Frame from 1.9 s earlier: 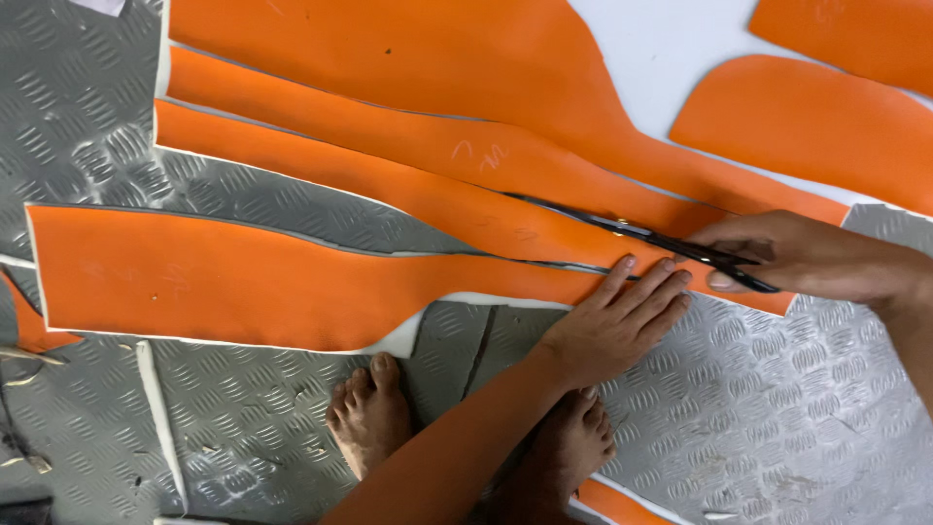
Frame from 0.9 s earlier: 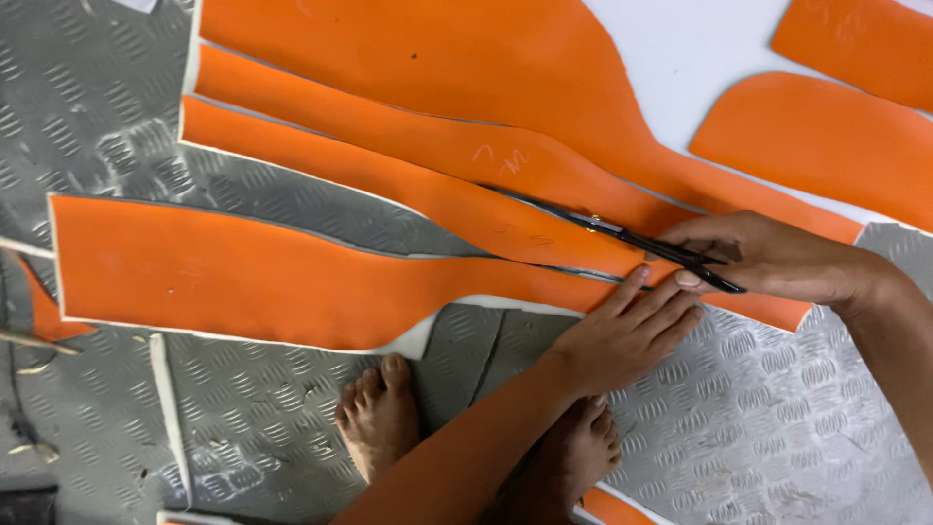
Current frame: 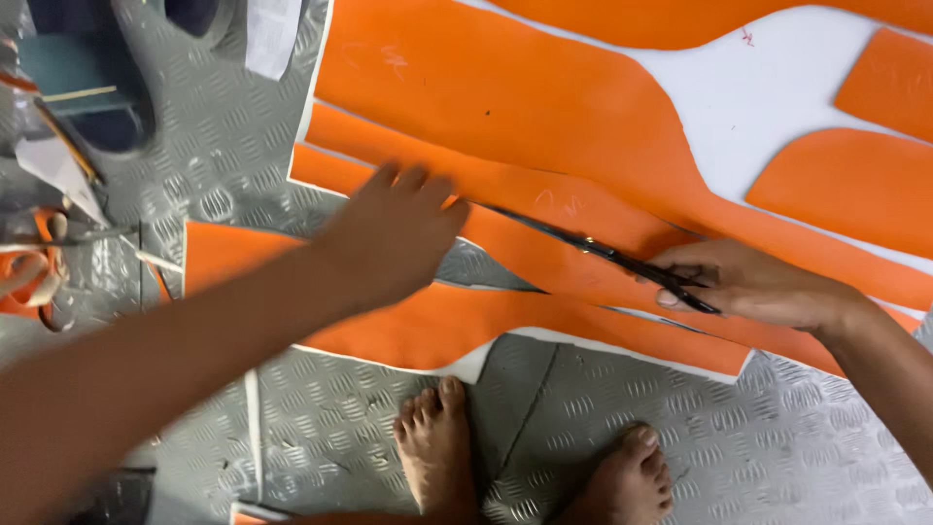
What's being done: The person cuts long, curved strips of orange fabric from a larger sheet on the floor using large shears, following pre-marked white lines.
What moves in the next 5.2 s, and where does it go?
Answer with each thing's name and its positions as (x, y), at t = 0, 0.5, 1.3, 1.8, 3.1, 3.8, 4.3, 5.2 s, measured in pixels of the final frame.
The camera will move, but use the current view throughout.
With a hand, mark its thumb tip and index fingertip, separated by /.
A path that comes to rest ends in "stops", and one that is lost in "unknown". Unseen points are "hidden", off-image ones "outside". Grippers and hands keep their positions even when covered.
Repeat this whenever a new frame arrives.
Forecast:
large black shears: (605, 252) (568, 240) (496, 213) (455, 199) (355, 166) (791, 133) (850, 163) (850, 163)
narrow curved orange fabric strip: (539, 258) (539, 258) (539, 258) (539, 258) (539, 258) (539, 258) (550, 252) (514, 274)
left hand: (450, 227)/(473, 176) (463, 263)/(450, 216) (461, 267)/(444, 216) (461, 267)/(444, 213) (460, 268)/(445, 220) (363, 230)/(355, 204) (318, 188)/(280, 155) (167, 203)/(106, 154)
right hand: (657, 300)/(651, 287) (605, 286)/(634, 292) (516, 259)/(537, 259) (475, 236)/(494, 243) (376, 203)/(396, 213) (775, 228)/(812, 201) (714, 312)/(736, 267) (746, 342)/(736, 301)

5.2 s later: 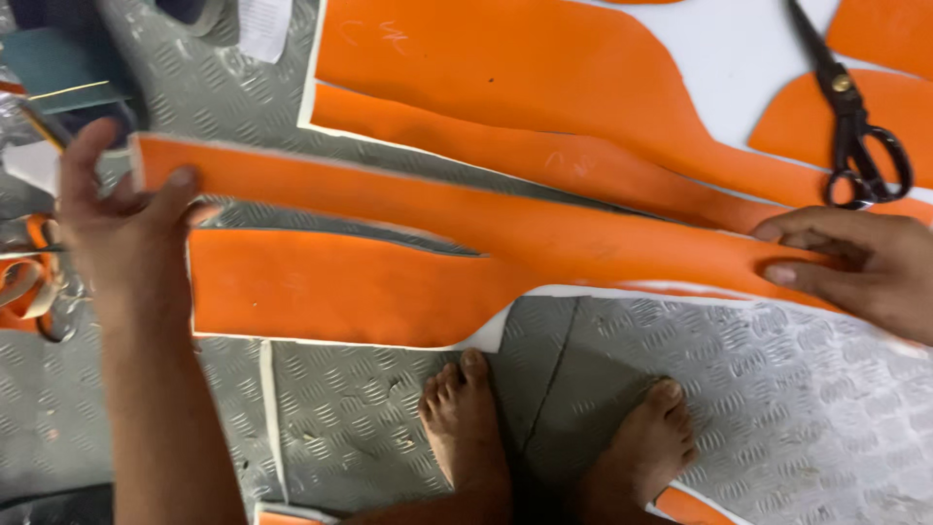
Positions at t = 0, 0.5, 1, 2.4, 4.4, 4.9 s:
large black shears: (845, 98) (845, 98) (845, 98) (864, 106) hidden outside
narrow curved orange fabric strip: (532, 238) (464, 287) (482, 287) stops
left hand: (187, 178)/(120, 132) (192, 290)/(162, 267) (522, 218)/(533, 165) (679, 265)/(733, 254) (805, 281)/(843, 228) (808, 280)/(838, 230)
right hand: (770, 275)/(755, 239) (694, 297)/(698, 272) (757, 258)/(785, 206) (902, 190)/(912, 173) unknown

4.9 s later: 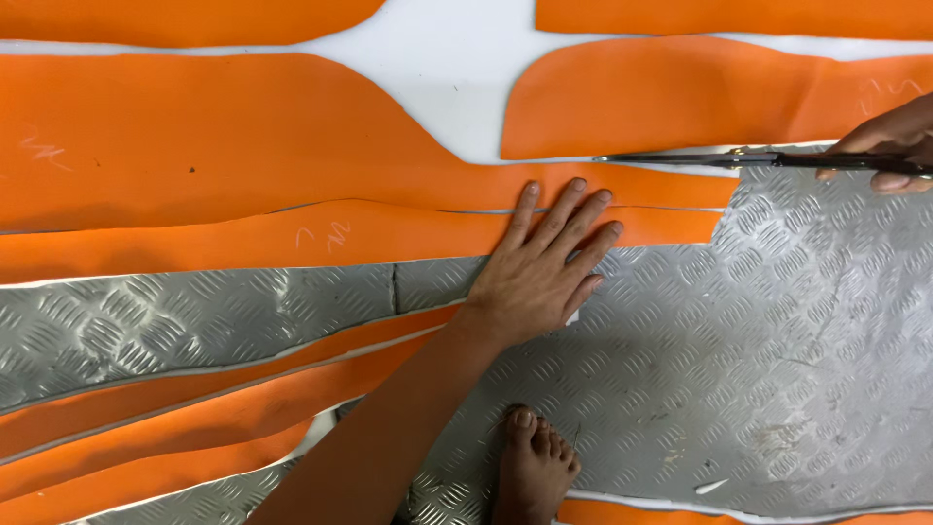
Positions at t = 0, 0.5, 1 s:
large black shears: (761, 157) (708, 161) (670, 161)
left hand: (600, 284)/(613, 224) (597, 287)/(613, 232) (499, 258)/(519, 218)
right hand: (860, 193)/(821, 174) (811, 201)/(771, 176) (763, 207)/(735, 176)

